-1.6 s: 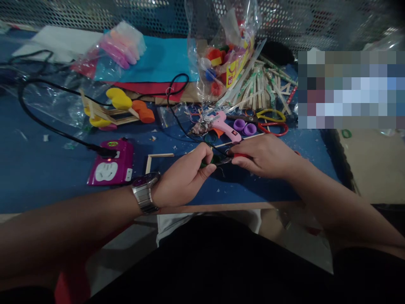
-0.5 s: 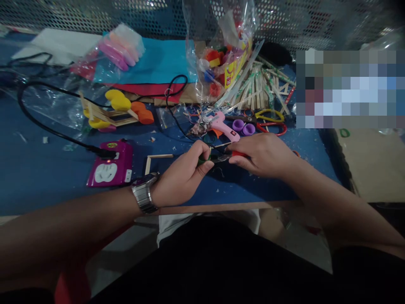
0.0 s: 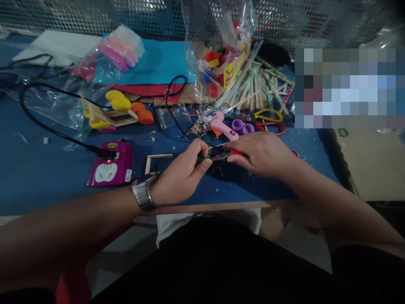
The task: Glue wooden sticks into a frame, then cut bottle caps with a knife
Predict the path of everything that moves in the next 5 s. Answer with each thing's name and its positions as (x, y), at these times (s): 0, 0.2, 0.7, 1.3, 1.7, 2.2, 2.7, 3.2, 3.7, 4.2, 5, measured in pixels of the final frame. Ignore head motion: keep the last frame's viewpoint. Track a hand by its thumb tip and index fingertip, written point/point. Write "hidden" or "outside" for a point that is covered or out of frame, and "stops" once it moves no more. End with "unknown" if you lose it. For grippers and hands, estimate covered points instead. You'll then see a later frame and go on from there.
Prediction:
left hand: (213, 158)/(206, 160) (212, 157)/(206, 160) (211, 155)/(205, 156) (214, 158)/(205, 156) (217, 161)/(203, 157) (214, 162)/(208, 152) (213, 162)/(206, 152) (212, 162)/(207, 153) (210, 160)/(207, 153) (211, 162)/(207, 154) (213, 151)/(208, 149)

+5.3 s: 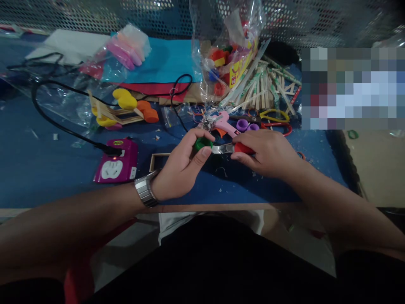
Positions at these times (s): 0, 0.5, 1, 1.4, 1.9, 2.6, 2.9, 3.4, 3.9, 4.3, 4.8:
green bottle cap: (202, 145) (200, 140) (200, 144) (199, 149) (199, 151) (193, 143) (198, 143) (200, 147) stops
left hand: (212, 147)/(213, 141) (206, 144)/(209, 133) (220, 160)/(209, 136) (220, 157)/(206, 144) (221, 159)/(207, 148) (210, 140)/(201, 138) (198, 122)/(206, 141) (198, 126)/(209, 147) (197, 127)/(208, 145) (200, 130)/(209, 147) (198, 133)/(209, 146)
right hand: (229, 157)/(232, 145) (227, 158)/(232, 143) (225, 158)/(233, 148) (223, 162)/(229, 151) (224, 167)/(230, 153) (226, 161)/(234, 150) (228, 160)/(235, 150) (228, 163)/(234, 153) stops

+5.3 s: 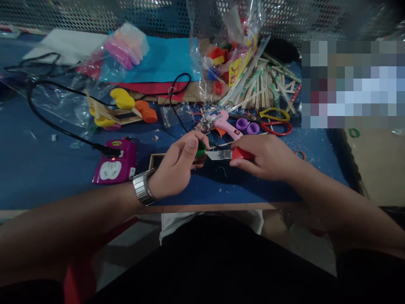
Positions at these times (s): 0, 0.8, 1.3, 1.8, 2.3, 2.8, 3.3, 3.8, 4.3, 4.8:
left hand: (199, 132)/(207, 149) (208, 144)/(209, 150) (199, 136)/(209, 150) (202, 135)/(208, 150) (201, 136)/(207, 149) (210, 145)/(210, 149) (205, 139)/(208, 150) (209, 143)/(212, 146) (206, 140)/(210, 146) (211, 144)/(212, 147)

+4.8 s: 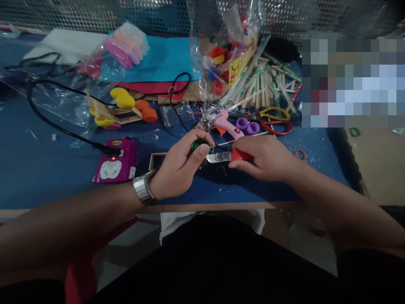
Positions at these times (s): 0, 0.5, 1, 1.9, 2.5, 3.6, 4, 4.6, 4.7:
left hand: (211, 143)/(212, 146) (209, 147)/(215, 137) (210, 145)/(214, 136) (207, 144)/(212, 137) (208, 147)/(212, 139) (209, 147)/(210, 137) (208, 148)/(212, 140) (219, 158)/(211, 139) (218, 158)/(210, 140)
right hand: (226, 167)/(236, 159) (228, 163)/(236, 156) (228, 161)/(238, 155) (228, 161)/(236, 155) (227, 162)/(237, 156) (226, 161)/(236, 154) stops

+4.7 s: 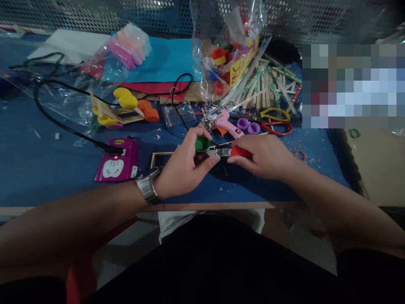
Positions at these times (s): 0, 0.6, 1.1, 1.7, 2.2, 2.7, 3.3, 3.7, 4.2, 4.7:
left hand: (219, 158)/(211, 140) (218, 162)/(213, 142) (211, 148)/(210, 140) (208, 136)/(210, 142) (208, 135)/(212, 144) (212, 152)/(211, 147) (224, 165)/(210, 150) (221, 162)/(208, 150) (222, 164)/(210, 152) (221, 163)/(210, 145)

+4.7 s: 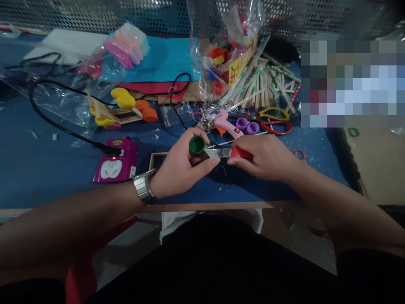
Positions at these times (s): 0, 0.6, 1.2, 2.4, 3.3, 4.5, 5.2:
left hand: (220, 163)/(208, 146) (223, 165)/(207, 144) (221, 163)/(209, 145) (219, 159)/(210, 143) (220, 159)/(209, 137) (221, 156)/(209, 145) (228, 164)/(207, 145)

